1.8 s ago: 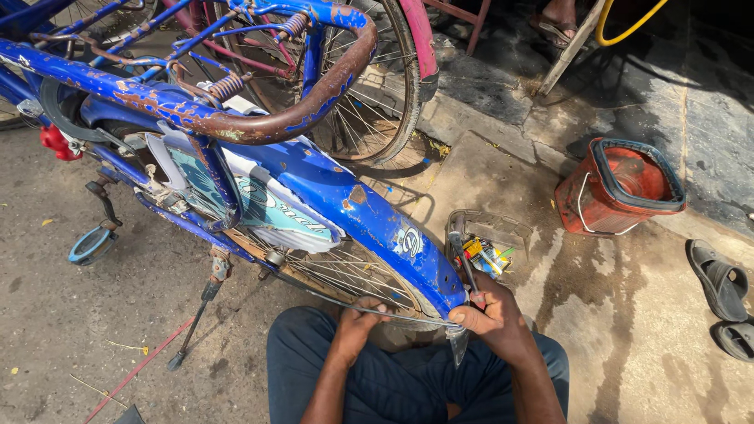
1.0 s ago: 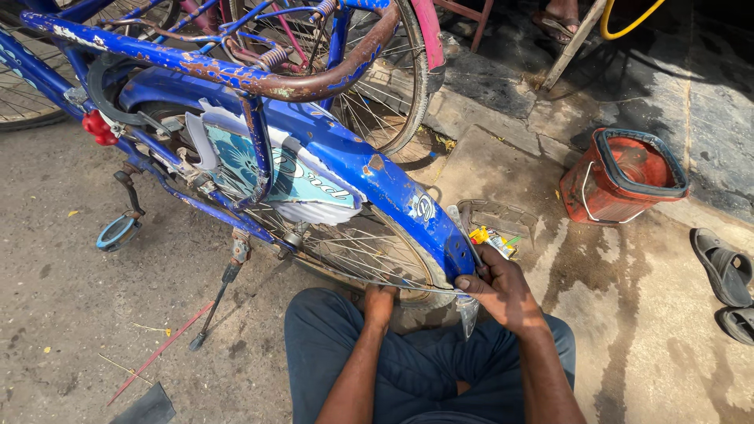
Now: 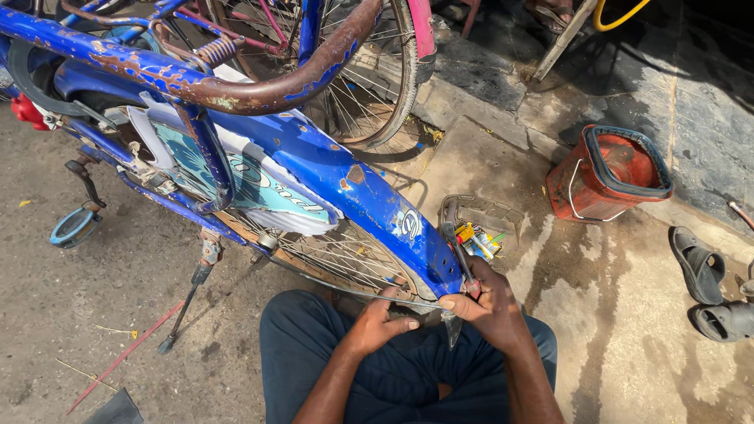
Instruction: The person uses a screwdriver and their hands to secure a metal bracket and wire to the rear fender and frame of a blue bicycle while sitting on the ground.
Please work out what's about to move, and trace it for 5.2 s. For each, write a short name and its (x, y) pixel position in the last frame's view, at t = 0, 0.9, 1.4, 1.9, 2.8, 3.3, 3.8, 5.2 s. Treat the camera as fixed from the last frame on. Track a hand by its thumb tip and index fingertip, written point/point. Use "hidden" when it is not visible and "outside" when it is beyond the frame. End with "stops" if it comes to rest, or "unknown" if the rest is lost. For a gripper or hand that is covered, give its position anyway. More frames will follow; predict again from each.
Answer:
blue bicycle: (233, 155) (230, 161) (245, 164) (239, 161) (252, 163) (242, 161) (231, 164) (260, 163)
large flathead screwdriver with dark red handle: (463, 264) (501, 269) (523, 272) (466, 282) (479, 284) (469, 285) (464, 282) (464, 272)
left hand: (415, 322)/(407, 284) (402, 305)/(406, 290) (384, 297)/(386, 299) (383, 291)/(383, 283) (400, 306)/(405, 290) (428, 321)/(422, 294) (428, 306)/(418, 295) (416, 313)/(399, 300)
right hand: (441, 300)/(447, 269) outside/(722, 314) (501, 281)/(493, 278) (445, 304)/(456, 271) (454, 306)/(460, 279) (447, 308)/(454, 275) (441, 306)/(452, 277) (439, 302)/(449, 274)

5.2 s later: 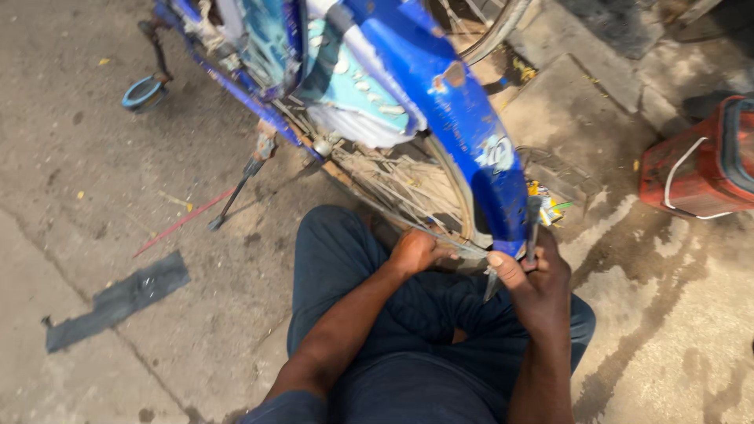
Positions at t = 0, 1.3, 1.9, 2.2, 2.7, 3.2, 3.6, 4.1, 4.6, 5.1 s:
blue bicycle: (332, 57) (318, 38) (303, 39) (308, 49) (302, 58) (303, 40) (304, 48) (310, 42) (299, 40) (298, 45)
large flathead screwdriver with dark red handle: (533, 233) (521, 234) (514, 239) (518, 250) (508, 252) (505, 249) (508, 251) (511, 245) (611, 222) (669, 237)
left hand: (457, 259)/(442, 241) (410, 210)/(411, 202) (424, 228)/(441, 211) (436, 234)/(443, 227) (470, 263)/(467, 243) (462, 266)/(459, 241) (458, 266)/(457, 245) (456, 260)/(456, 242) (405, 216)/(405, 212) (421, 241)/(413, 224)
right hand: (494, 257)/(513, 231) (483, 249)/(514, 212) (482, 252)/(511, 219) (481, 259)/(515, 222) (478, 261)/(513, 223) (477, 261)/(509, 225) (479, 260)/(509, 225) (481, 257)/(511, 221) (574, 231)/(565, 200) (618, 244)/(595, 219)

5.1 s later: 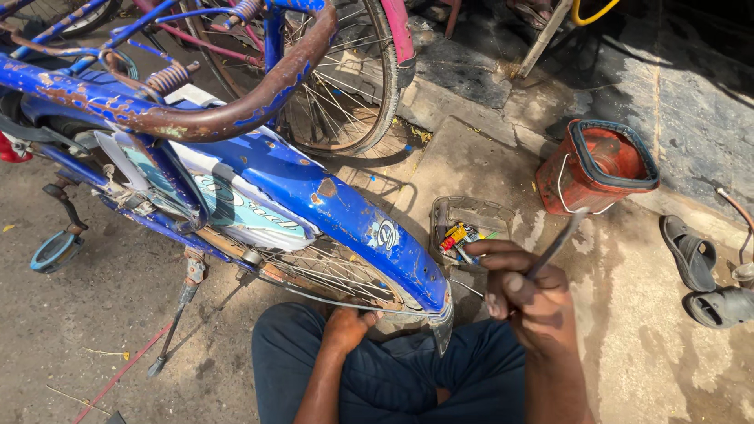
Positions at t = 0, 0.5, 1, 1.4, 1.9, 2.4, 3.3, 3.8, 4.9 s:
blue bicycle: (212, 171) (226, 163) (207, 179) (334, 231) (372, 245) (213, 178) (195, 173) (201, 150) (199, 152)
large flathead screwdriver with dark red handle: (544, 259) (465, 276) (474, 278) (499, 314) (484, 301) (466, 290) (441, 290) (454, 274) (449, 276)
left hand: (377, 312)/(365, 298) (362, 292)/(365, 290) (366, 303)/(384, 285) (400, 330)/(410, 309) (434, 333)/(420, 306) (358, 305)/(368, 301) (356, 302)/(352, 286) (362, 296)/(380, 262) (382, 286)/(386, 285)
right hand: (511, 277)/(490, 259) (441, 299)/(443, 267) (447, 302)/(447, 270) (470, 317)/(473, 296) (456, 309)/(457, 287) (433, 322)/(439, 278) (417, 328)/(420, 297) (421, 303)/(430, 265) (422, 305)/(426, 274)

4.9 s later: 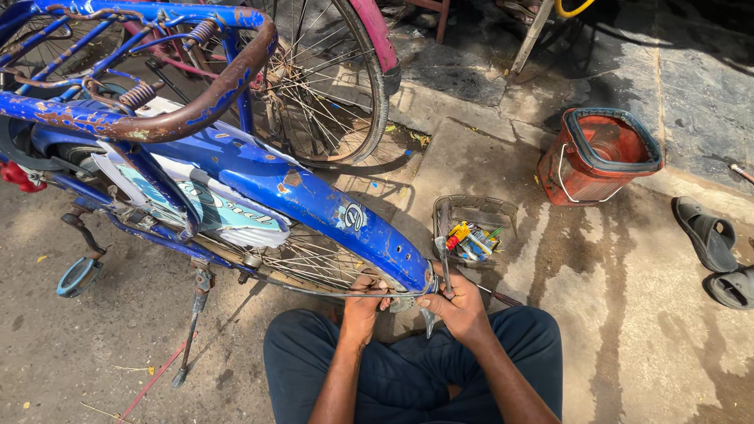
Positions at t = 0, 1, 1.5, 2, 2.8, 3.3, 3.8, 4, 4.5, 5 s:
large flathead screwdriver with dark red handle: (445, 269) (630, 93) hidden hidden hidden hidden hidden hidden (522, 404) (560, 270)
left hand: (384, 285)/(387, 284) (409, 300)/(409, 283) stops
right hand: (421, 299)/(423, 269) (623, 100)/(595, 80) (743, 237)/(717, 215) (691, 393)/(651, 363) (675, 411)/(625, 365) (653, 374)/(599, 323) (649, 410)/(589, 351) (651, 410)/(589, 345) (650, 402)/(580, 331) (592, 248)/(547, 224)

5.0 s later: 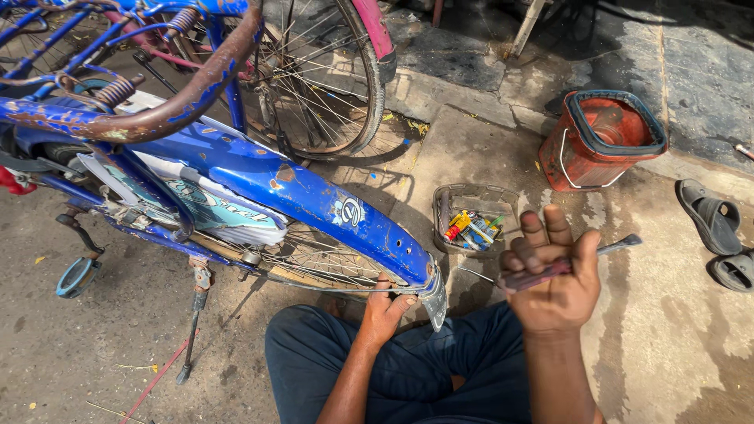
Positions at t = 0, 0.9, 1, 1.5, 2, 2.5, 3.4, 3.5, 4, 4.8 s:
blue bicycle: (188, 167) (183, 171) (184, 171) (185, 169) (192, 167) (270, 216) (279, 221) (280, 224) (344, 231) (206, 175)
large flathead screwdriver with dark red handle: (565, 264) (570, 278) (568, 276) (481, 315) (462, 332) (514, 314) (428, 342) (431, 341) (436, 345) (458, 337)
left hand: (414, 295)/(407, 275) (413, 294)/(405, 272) (413, 294)/(405, 273) (417, 296)/(405, 272) (419, 295)/(399, 265) (369, 307)/(357, 289) (406, 270)/(380, 247) (404, 273)/(380, 247) (409, 278)/(377, 245) (370, 267)/(363, 247)
right hand: (599, 241)/(552, 216) (603, 249)/(561, 232) (599, 250)/(558, 234) (478, 292)/(458, 292) (458, 317)/(443, 318) (530, 331)/(495, 316) (441, 371)/(428, 340) (443, 370)/(432, 338) (449, 368)/(438, 346) (468, 359)/(459, 334)

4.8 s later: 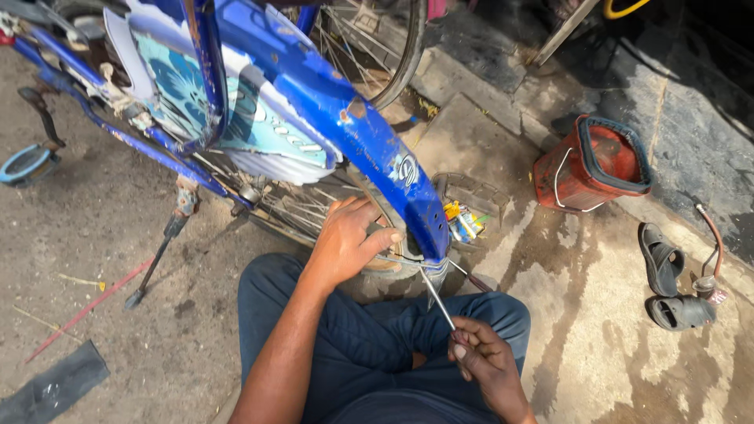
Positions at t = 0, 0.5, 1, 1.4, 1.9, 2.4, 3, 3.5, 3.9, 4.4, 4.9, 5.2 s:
blue bicycle: (242, 88) (225, 76) (224, 78) (220, 79) (218, 95) (214, 101) (217, 96) (265, 99) (183, 95) (189, 73) (151, 19) (162, 17)
large flathead screwdriver with dark red handle: (450, 322) (497, 330) (467, 303) (487, 288) (463, 272) (443, 275) (447, 266) (458, 256) (469, 251) (478, 222) (477, 311) (458, 311)
left hand: (400, 234)/(393, 212) (401, 235)/(381, 198) (400, 238)/(379, 202) (400, 243)/(379, 207) (402, 244)/(378, 210) (404, 250)/(379, 207) (399, 248)/(379, 213) (389, 154)/(375, 31) (361, 30)/(388, 2) outside outside outside
right hand: (457, 343)/(450, 318) (505, 356)/(489, 329) (480, 340)/(458, 314) (476, 292)/(465, 305) (446, 273)/(435, 271) (447, 270)/(421, 271) (445, 265)/(420, 266) (453, 264)/(438, 258) (462, 255)/(454, 249) (469, 213)/(457, 221) (468, 306)/(455, 302) (449, 309)/(438, 304)

